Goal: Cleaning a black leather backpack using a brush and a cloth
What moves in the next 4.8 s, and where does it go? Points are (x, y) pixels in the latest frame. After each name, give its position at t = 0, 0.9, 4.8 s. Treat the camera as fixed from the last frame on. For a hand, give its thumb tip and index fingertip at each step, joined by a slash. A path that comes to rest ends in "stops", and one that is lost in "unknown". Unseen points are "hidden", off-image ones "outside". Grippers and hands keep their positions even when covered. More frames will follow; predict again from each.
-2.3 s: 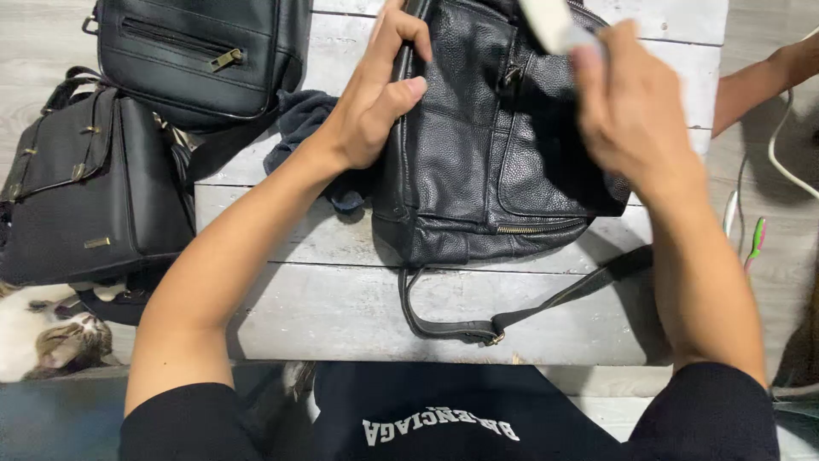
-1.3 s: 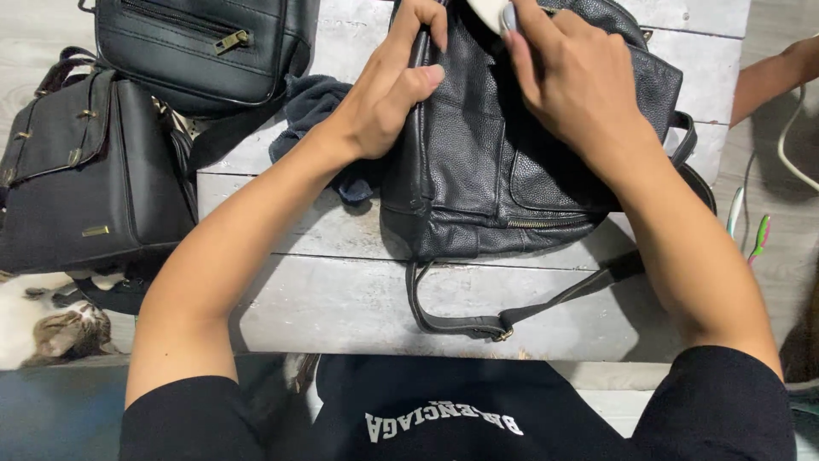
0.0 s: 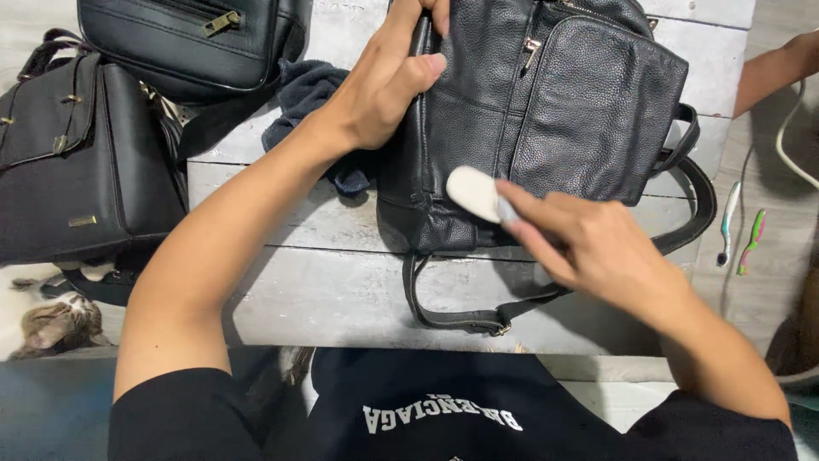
white-handled cleaning brush: (502, 209) (482, 210) hidden
right hand: (518, 229)/(498, 182) (494, 232)/(472, 185) outside

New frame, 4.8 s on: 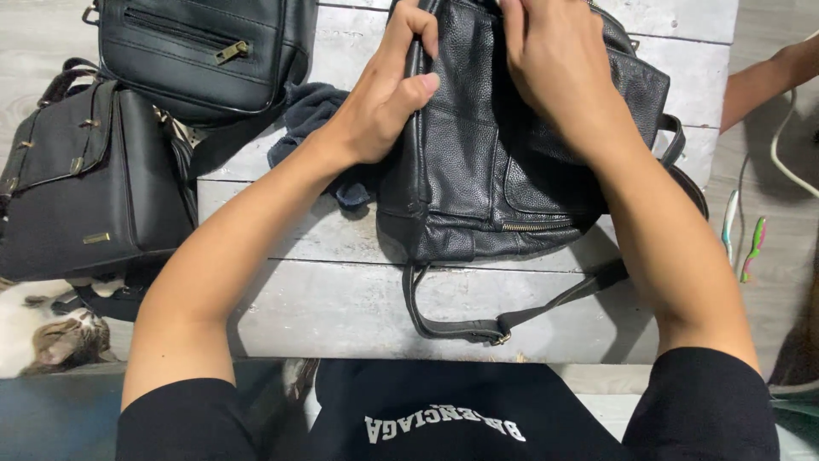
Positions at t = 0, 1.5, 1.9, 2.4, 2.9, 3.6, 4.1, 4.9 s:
black pebbled leather backpack: (512, 128) (520, 126) (533, 100) (533, 106) (538, 105) stops
white-handled cleaning brush: hidden (519, 188) (525, 169) (499, 204) (490, 207) (490, 204) (508, 226) (516, 222)
left hand: (431, 78)/(428, 55) (449, 125)/(439, 78) (470, 123)/(453, 103) (456, 127)/(438, 105) (457, 128)/(436, 106) (459, 125)/(437, 105) (455, 126)/(435, 102) (452, 125)/(435, 101)
right hand: (509, 7)/(519, 26) (506, 246)/(547, 192) (511, 238)/(546, 179) (506, 225)/(495, 178) (498, 227)/(488, 183) (496, 224)/(488, 182) (517, 237)/(502, 199) (526, 233)/(510, 195)

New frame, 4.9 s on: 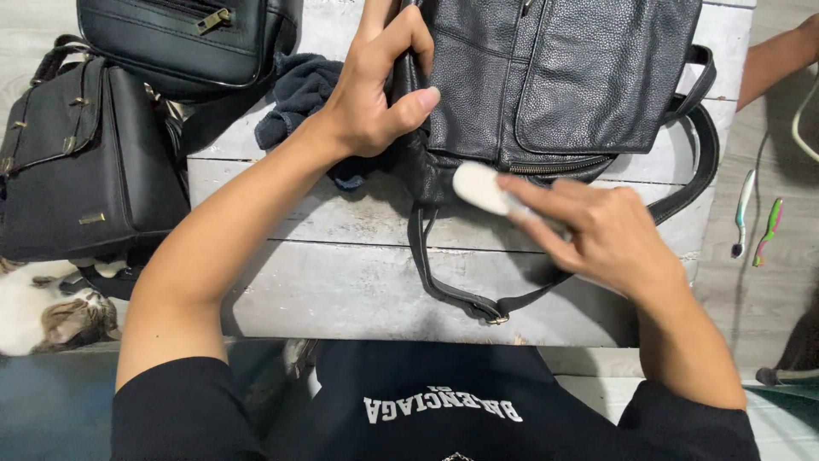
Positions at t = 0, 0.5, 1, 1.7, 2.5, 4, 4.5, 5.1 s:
white-handled cleaning brush: (509, 201) (569, 153) (615, 17) (579, 59) hidden (645, 21) stops
dark blue-grey cloth: (302, 97) (302, 97) (302, 97) (328, 110) (691, 44) hidden hidden (471, 34)
left hand: (435, 94)/(420, 69) (438, 93)/(426, 68) (473, 112)/(482, 29) (324, 140)/(314, 76) (635, 149)/outside outside stops
right hand: (520, 213)/(504, 172) (581, 171)/(579, 127) (601, 48)/outside (576, 87)/(575, 62) (657, 38)/outside unknown

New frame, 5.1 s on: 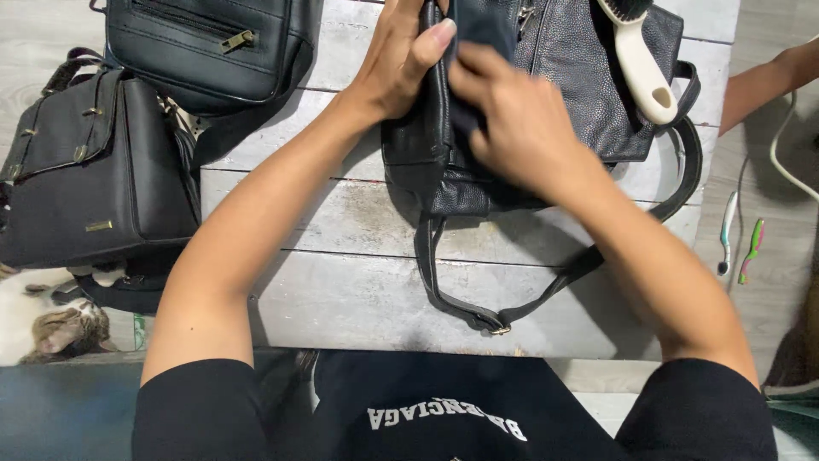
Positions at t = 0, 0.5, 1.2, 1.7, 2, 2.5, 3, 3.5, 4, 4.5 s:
white-handled cleaning brush: (635, 49) (635, 49) (635, 49) (635, 49) (635, 49) (635, 49) (635, 49) (635, 49) (632, 47) (588, 13)
dark blue-grey cloth: (479, 58) (464, 35) (467, 48) (473, 118) (475, 192) (483, 92) (476, 251) (337, 253) (350, 245) (350, 245)
left hand: (443, 28)/(445, 16) (448, 31)/(450, 15) (441, 30)/(453, 7) (443, 30)/(442, 26) (440, 30)/(447, 15) (436, 30)/(441, 16) (442, 28)/(445, 17) (449, 30)/(451, 22) (431, 25)/(431, 28) (432, 20)/(442, 2)
right hand: (481, 125)/(444, 64) (474, 12)/(480, 11) (485, 73)/(461, 15) (479, 187)/(445, 119) (474, 253)/(445, 186) (481, 147)/(467, 69) (495, 268)/(464, 238) (328, 260)/(316, 251) (594, 60)/(652, 40) (531, 6)/(546, 35)

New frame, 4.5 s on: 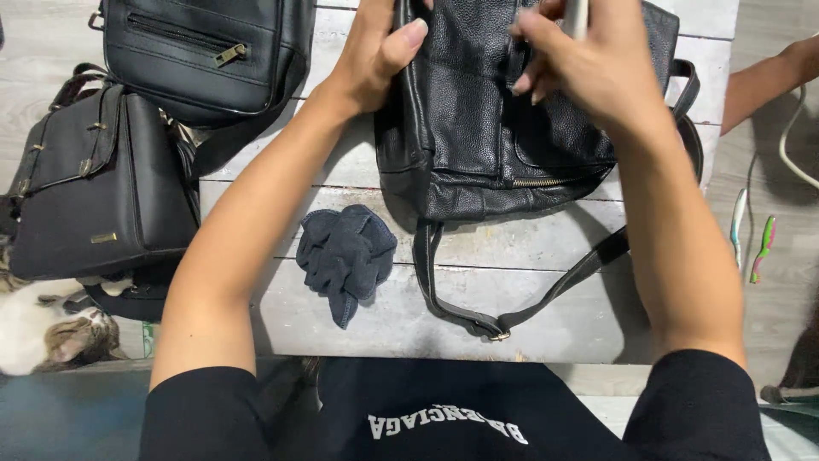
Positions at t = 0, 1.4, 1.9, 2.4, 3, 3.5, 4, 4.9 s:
white-handled cleaning brush: (576, 18) hidden (424, 9) (418, 69) (417, 90) (438, 34) (442, 168) (421, 122)
left hand: (416, 31)/(428, 12) (425, 42)/(420, 15) (421, 42)/(420, 19) (391, 29)/(398, 28) (383, 13)/(378, 24) (398, 22)/(411, 7) (386, 11)/(397, 24) (400, 25)/(414, 24)
right hand: (519, 13)/(535, 41) outside/(453, 9) (435, 6)/(433, 13) (434, 98)/(428, 25) (441, 139)/(429, 57) (456, 78)/(446, 16) (458, 198)/(446, 135) (443, 161)/(430, 97)

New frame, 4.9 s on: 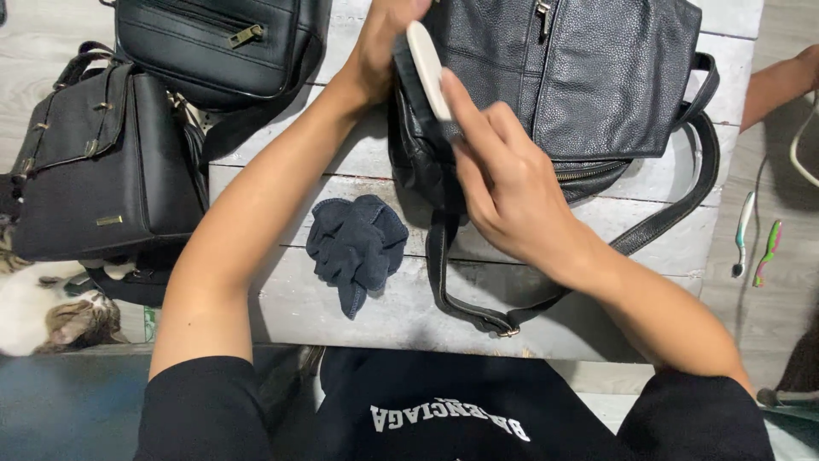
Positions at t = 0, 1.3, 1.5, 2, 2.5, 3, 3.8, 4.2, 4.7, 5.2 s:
white-handled cleaning brush: (443, 109) (480, 218) (461, 194) (471, 201) (464, 123) (464, 28) (449, 91) (451, 67) (451, 57) (630, 37)
left hand: (423, 7)/(435, 8) (424, 35)/(420, 25) (421, 35)/(416, 26) (423, 37)/(426, 21) (430, 27)/(435, 16) (427, 9)/outside (417, 3)/(429, 10) outside/(440, 6) outside outside/(449, 7)
right hand: (462, 151)/(455, 84) (502, 252)/(487, 195) (479, 239)/(463, 186) (487, 240)/(472, 186) (476, 153)/(471, 89) (470, 59)/outside (459, 128)/(460, 53) (458, 107)/(463, 32) (460, 103)/(466, 26) (598, 71)/outside

